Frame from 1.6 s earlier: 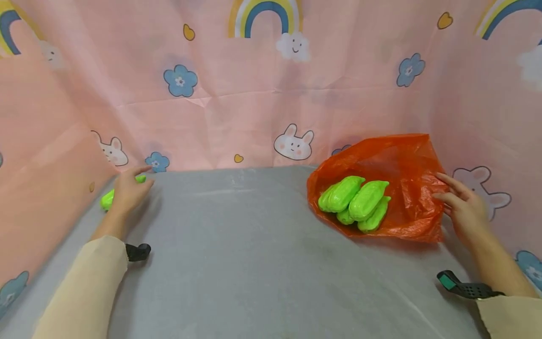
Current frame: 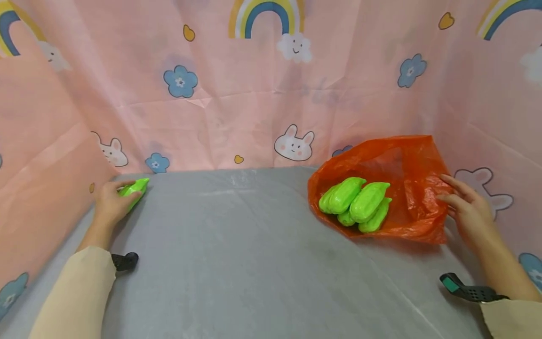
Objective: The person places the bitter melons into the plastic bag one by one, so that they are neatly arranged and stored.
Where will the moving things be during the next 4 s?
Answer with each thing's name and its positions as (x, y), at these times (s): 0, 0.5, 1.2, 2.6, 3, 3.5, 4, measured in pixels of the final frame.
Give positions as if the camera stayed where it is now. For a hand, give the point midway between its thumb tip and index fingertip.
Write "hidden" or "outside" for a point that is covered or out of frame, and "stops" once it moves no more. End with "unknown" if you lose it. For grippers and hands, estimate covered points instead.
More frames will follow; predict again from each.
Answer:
green bitter melon: (132, 194) (151, 179) (194, 164) (283, 150) (305, 149) (329, 155) (349, 167)
left hand: (148, 186) (166, 168) (207, 152) (294, 139) (316, 139) (343, 144) (359, 156)

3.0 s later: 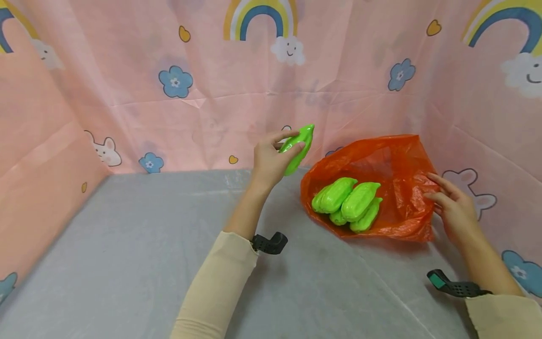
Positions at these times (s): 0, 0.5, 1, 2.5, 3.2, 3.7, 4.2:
green bitter melon: (297, 150) (321, 155) (340, 167) (357, 181) stops
left hand: (309, 139) (334, 145) (350, 157) (366, 171) (365, 172) (365, 172) (344, 167)

